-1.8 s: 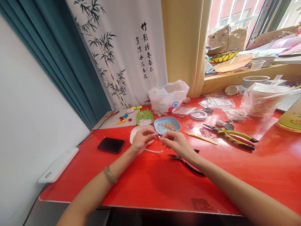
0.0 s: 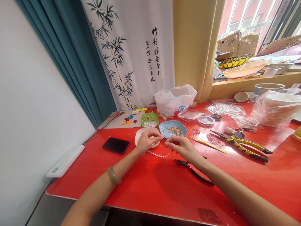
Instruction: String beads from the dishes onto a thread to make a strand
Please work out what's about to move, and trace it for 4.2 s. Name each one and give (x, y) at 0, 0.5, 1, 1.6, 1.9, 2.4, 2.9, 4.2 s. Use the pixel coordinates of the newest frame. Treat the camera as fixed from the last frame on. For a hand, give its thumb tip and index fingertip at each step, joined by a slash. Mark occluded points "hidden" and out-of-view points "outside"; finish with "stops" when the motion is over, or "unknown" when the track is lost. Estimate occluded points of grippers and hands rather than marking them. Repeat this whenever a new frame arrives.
left hand: (162, 138)/(161, 139) (151, 140)/(152, 140) (152, 141)/(152, 141) (155, 142)/(155, 143) (154, 141)/(154, 142) (144, 133)/(148, 132) (141, 131)/(143, 132) (160, 137)/(159, 136)

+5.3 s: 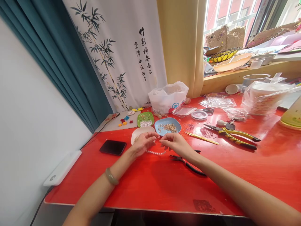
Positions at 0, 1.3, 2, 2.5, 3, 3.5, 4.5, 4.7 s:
white pearl bead strand on thread: (157, 153) (160, 150) (164, 127) (161, 126) (160, 126) (161, 128) stops
left hand: (156, 138)/(158, 136) (165, 141)/(166, 144) (159, 112)/(159, 114) (154, 112)/(155, 113) stops
right hand: (161, 141)/(162, 146) (168, 129)/(170, 133) (167, 131)/(162, 134) (166, 134)/(162, 136) (166, 136)/(163, 137) (166, 136)/(164, 138) (168, 135)/(165, 138) (169, 135)/(167, 138)

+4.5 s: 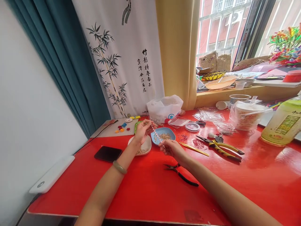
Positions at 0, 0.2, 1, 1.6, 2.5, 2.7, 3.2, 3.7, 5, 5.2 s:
white pearl bead strand on thread: (158, 137) (158, 137) (161, 138) (163, 139) (162, 138) (162, 139) (164, 141) (163, 141) (165, 142) (167, 148)
left hand: (151, 123)/(151, 123) (153, 123)/(152, 124) (155, 124)/(154, 125) (156, 125)/(155, 127) (158, 126)/(157, 128) (157, 126)/(156, 128) (159, 127)/(158, 129) (160, 128)/(159, 130) stops

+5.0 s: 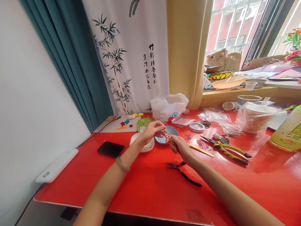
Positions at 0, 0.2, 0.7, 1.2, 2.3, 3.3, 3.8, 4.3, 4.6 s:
white pearl bead strand on thread: (169, 141) (171, 147) (172, 143) (173, 143) (175, 147) (174, 147) (170, 152) (172, 153) (173, 150)
left hand: (165, 126)/(164, 129) (166, 128)/(164, 130) (167, 127)/(166, 130) (168, 129)/(167, 132) (168, 131)/(166, 134) (167, 134)/(169, 135) (169, 136)/(170, 137) (169, 139)/(170, 140) (162, 134)/(164, 132)
right hand: (169, 139)/(168, 143) (168, 140)/(166, 144) (170, 138)/(167, 142) (170, 138)/(168, 142) (170, 137)/(167, 143) (170, 139)/(173, 146) (172, 132)/(168, 132) (174, 130)/(171, 131) (173, 130)/(171, 130)

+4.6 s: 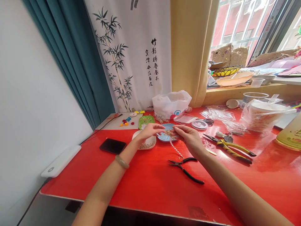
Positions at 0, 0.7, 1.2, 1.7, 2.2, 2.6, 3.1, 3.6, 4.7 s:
white pearl bead strand on thread: (175, 148) (176, 149) (176, 151) (176, 153) (174, 157) (174, 158) (174, 158) (174, 158) (171, 158)
left hand: (165, 131)/(166, 130) (141, 127)/(142, 127) (143, 130)/(142, 129) (159, 134)/(158, 133) (159, 137)/(158, 135) (159, 138)/(158, 137) (160, 139)/(158, 137) (162, 142)/(160, 139) (157, 137)/(156, 138)
right hand: (176, 128)/(173, 127) (173, 130)/(173, 132) (170, 132)/(171, 135) (168, 134)/(170, 137) (162, 143)/(165, 147) stops

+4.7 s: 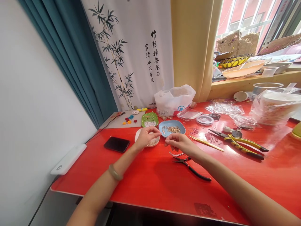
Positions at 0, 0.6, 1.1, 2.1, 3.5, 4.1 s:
left hand: (161, 134)/(159, 135) (153, 140)/(155, 140) (154, 140)/(156, 141) (161, 134)/(161, 137) stops

